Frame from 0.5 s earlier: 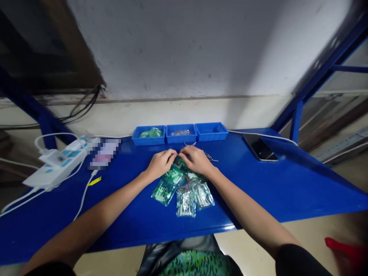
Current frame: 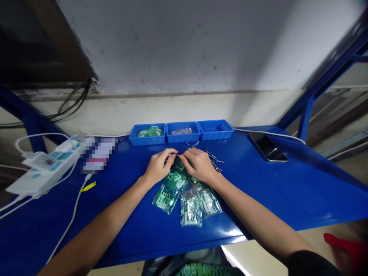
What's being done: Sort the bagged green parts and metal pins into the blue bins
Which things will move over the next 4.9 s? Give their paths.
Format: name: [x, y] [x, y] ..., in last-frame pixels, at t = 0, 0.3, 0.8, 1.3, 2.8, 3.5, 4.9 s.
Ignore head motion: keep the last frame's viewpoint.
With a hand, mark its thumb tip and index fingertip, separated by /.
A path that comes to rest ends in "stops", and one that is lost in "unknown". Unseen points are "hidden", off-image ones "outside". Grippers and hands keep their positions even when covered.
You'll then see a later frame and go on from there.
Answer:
metal pin: [178, 155] [178, 156] [177, 157] [208, 127] hidden hidden hidden
left hand: [174, 156]/[177, 155] [172, 155]/[174, 159] [172, 157]/[174, 160] [184, 149]/[190, 145] [178, 152]/[177, 159] [177, 151]/[177, 154] [172, 148]/[173, 156]
right hand: [181, 157]/[183, 162] [180, 159]/[180, 157] [180, 160]/[179, 159] [215, 131]/[215, 133] [183, 156]/[182, 157] [185, 154]/[184, 155] [181, 159]/[181, 153]

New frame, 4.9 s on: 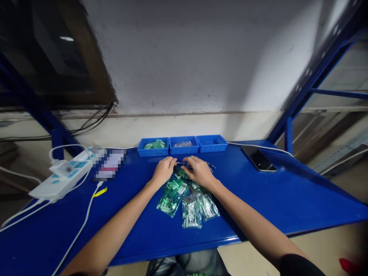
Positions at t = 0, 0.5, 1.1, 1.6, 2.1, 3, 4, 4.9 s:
metal pin: [180, 163] [184, 163] [182, 161] [220, 137] hidden hidden hidden hidden
left hand: [175, 158]/[176, 165] [181, 163]/[182, 164] [178, 160]/[179, 164] [179, 162]/[182, 158] [176, 170]/[175, 173] [178, 158]/[178, 159] [180, 161]/[181, 162] [178, 167]/[179, 170]
right hand: [183, 167]/[183, 163] [188, 162]/[187, 163] [185, 164]/[184, 161] [222, 140]/[218, 141] [191, 160]/[192, 159] [185, 164]/[184, 165] [185, 163]/[186, 168] [203, 153]/[202, 152]

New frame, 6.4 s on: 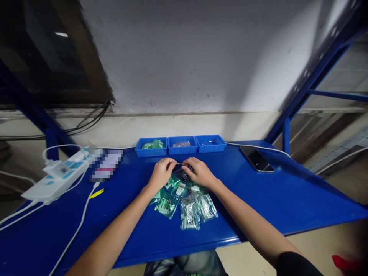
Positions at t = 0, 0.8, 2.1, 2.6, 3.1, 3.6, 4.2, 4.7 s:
metal pin: [179, 164] [181, 160] [181, 166] [183, 164] [195, 150] hidden hidden hidden
left hand: [175, 162]/[177, 165] [179, 165]/[180, 166] [177, 165]/[178, 167] [179, 166]/[180, 164] [183, 165]/[185, 166] [184, 170]/[184, 172] [179, 173]/[180, 175] [178, 172]/[180, 173]
right hand: [184, 167]/[183, 167] [188, 161]/[186, 161] [184, 166]/[183, 168] [186, 164]/[184, 166] [204, 154]/[200, 153] [204, 152]/[205, 145] [187, 169]/[186, 168] [186, 170]/[184, 169]

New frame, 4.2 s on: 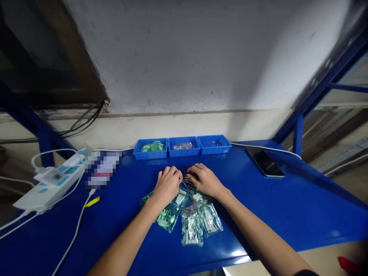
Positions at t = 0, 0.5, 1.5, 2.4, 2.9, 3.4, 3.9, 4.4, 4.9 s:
metal pin: hidden hidden [186, 169] [185, 171] [186, 172] [187, 174] [217, 137] hidden hidden
left hand: [180, 179]/[181, 182] [179, 178]/[181, 179] [181, 170]/[182, 169] [183, 171]/[182, 170] [181, 171]/[183, 173] [183, 175]/[183, 175] [181, 174]/[183, 172] [176, 172]/[182, 173] [181, 168]/[183, 173]
right hand: [189, 175]/[188, 174] [188, 176]/[186, 175] [188, 168]/[187, 175] [189, 173]/[188, 175] [191, 172]/[189, 175] [189, 173]/[189, 176] [218, 146]/[220, 145] [189, 175]/[187, 172] [189, 172]/[188, 170]

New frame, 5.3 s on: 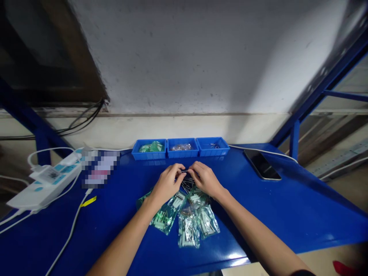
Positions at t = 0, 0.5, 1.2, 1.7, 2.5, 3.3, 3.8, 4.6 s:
metal pin: hidden hidden hidden hidden [184, 172] [185, 171] [198, 155] hidden
left hand: [183, 173]/[185, 170] [183, 173]/[186, 173] [181, 180]/[181, 182] [181, 181]/[181, 182] [180, 171]/[183, 175] [182, 169]/[182, 173] [181, 171]/[181, 177] [182, 181]/[183, 182]
right hand: [189, 171]/[188, 174] [188, 171]/[188, 171] [200, 163]/[200, 159] [191, 169]/[190, 167] [187, 175]/[186, 176] [190, 172]/[191, 179] [202, 159]/[201, 163] [200, 169]/[198, 175]

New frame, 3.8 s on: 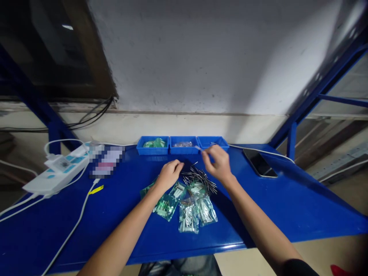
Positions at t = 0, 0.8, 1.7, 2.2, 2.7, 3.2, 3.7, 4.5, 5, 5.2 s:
metal pin: hidden hidden [187, 165] [213, 138] hidden hidden hidden hidden hidden hidden
left hand: [182, 164]/[183, 170] [183, 174]/[184, 176] [183, 163]/[185, 166] [185, 172]/[186, 172] [184, 172]/[184, 173] [180, 165]/[185, 164] [183, 162]/[184, 169] [189, 176]/[189, 179] [182, 162]/[185, 165] [185, 164]/[186, 166]
right hand: [203, 153]/[202, 157] [200, 164]/[198, 169] [189, 167]/[189, 166] [212, 144]/[217, 140] [189, 168]/[188, 167] [190, 168]/[189, 169] [189, 167]/[188, 167] [199, 167]/[198, 165] [189, 171]/[189, 170] [192, 167]/[190, 171]

